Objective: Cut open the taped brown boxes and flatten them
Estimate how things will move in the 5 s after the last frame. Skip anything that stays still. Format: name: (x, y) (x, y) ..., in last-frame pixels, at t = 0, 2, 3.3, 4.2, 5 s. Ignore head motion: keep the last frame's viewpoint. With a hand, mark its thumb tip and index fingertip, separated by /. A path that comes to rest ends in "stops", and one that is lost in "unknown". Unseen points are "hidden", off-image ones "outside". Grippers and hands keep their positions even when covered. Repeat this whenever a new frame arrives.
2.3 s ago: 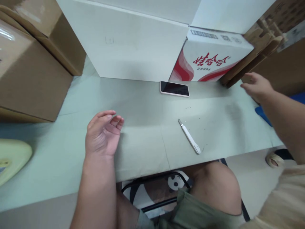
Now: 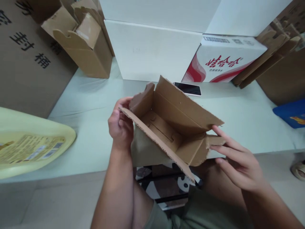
brown cardboard box: (169, 130) (193, 112) (184, 123) (184, 123) (181, 122)
white utility knife: hidden hidden hidden (210, 121) (215, 134)
left hand: (115, 107)/(133, 101) (151, 109)/(160, 120) (169, 123)/(163, 111) (166, 120)/(165, 110) (173, 122)/(168, 111)
right hand: (216, 156)/(206, 148) (211, 129)/(206, 112) (199, 139)/(193, 126) (213, 116)/(215, 112) (190, 123)/(192, 121)

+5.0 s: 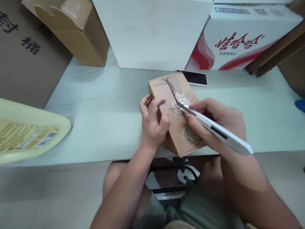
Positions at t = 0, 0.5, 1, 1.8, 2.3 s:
white utility knife: (217, 129) (264, 149) (260, 161) (256, 159) (254, 154)
right hand: (186, 115)/(190, 113) (231, 137)/(228, 142) (216, 141)/(219, 145) (213, 139)/(214, 144) (212, 136)/(210, 142)

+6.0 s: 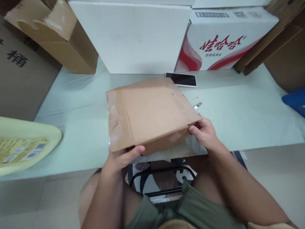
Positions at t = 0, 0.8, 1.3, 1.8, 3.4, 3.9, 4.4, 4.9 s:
brown cardboard box: (152, 118) (167, 136) (203, 204) (153, 137) (295, 44) (288, 32) (288, 32) hidden
left hand: (139, 145)/(127, 125) (137, 153)/(127, 141) unknown
right hand: (188, 126)/(185, 124) (208, 114)/(200, 115) (219, 130)/(210, 133) (212, 123)/(202, 123) (288, 69)/(295, 67) (256, 67)/(266, 55) unknown

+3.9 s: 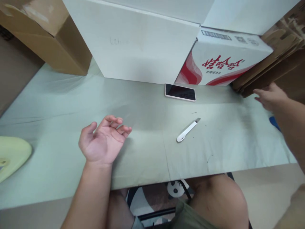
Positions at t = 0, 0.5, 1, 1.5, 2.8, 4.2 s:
brown cardboard box: (52, 38) (52, 38) (52, 38) (57, 66) (138, 153) (110, 153)
left hand: (97, 120)/(110, 122) (59, 131)/(79, 130) (20, 141)/(49, 146) (35, 140)/(40, 141) (85, 141)/(80, 133) unknown

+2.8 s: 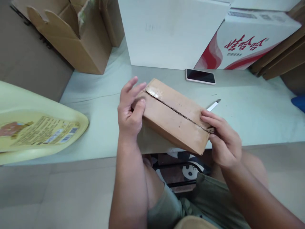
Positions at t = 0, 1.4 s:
brown cardboard box: (174, 118) (155, 115)
right hand: (208, 132)/(200, 119) (173, 156)/(162, 145)

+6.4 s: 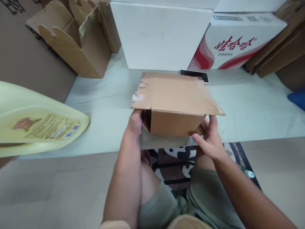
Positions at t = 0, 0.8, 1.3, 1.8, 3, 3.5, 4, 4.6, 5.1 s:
brown cardboard box: (176, 104) (177, 109) (172, 131) (161, 120) hidden (302, 39) (302, 39) hidden hidden
brown cardboard box: (79, 45) (79, 45) (79, 45) (79, 45) (79, 45) (79, 45) (79, 45) (79, 45) (92, 54)
left hand: (144, 99)/(152, 95) (149, 128)/(148, 135) (142, 106)/(145, 108) (119, 97)/(137, 103) (108, 99)/(126, 94) (108, 96)/(127, 92) (108, 100)/(125, 93) (74, 107)/(90, 105) (83, 108)/(96, 108)
right hand: (190, 133)/(199, 112) (215, 126)/(205, 126) (215, 129)/(208, 126) (224, 129)/(218, 127) unknown

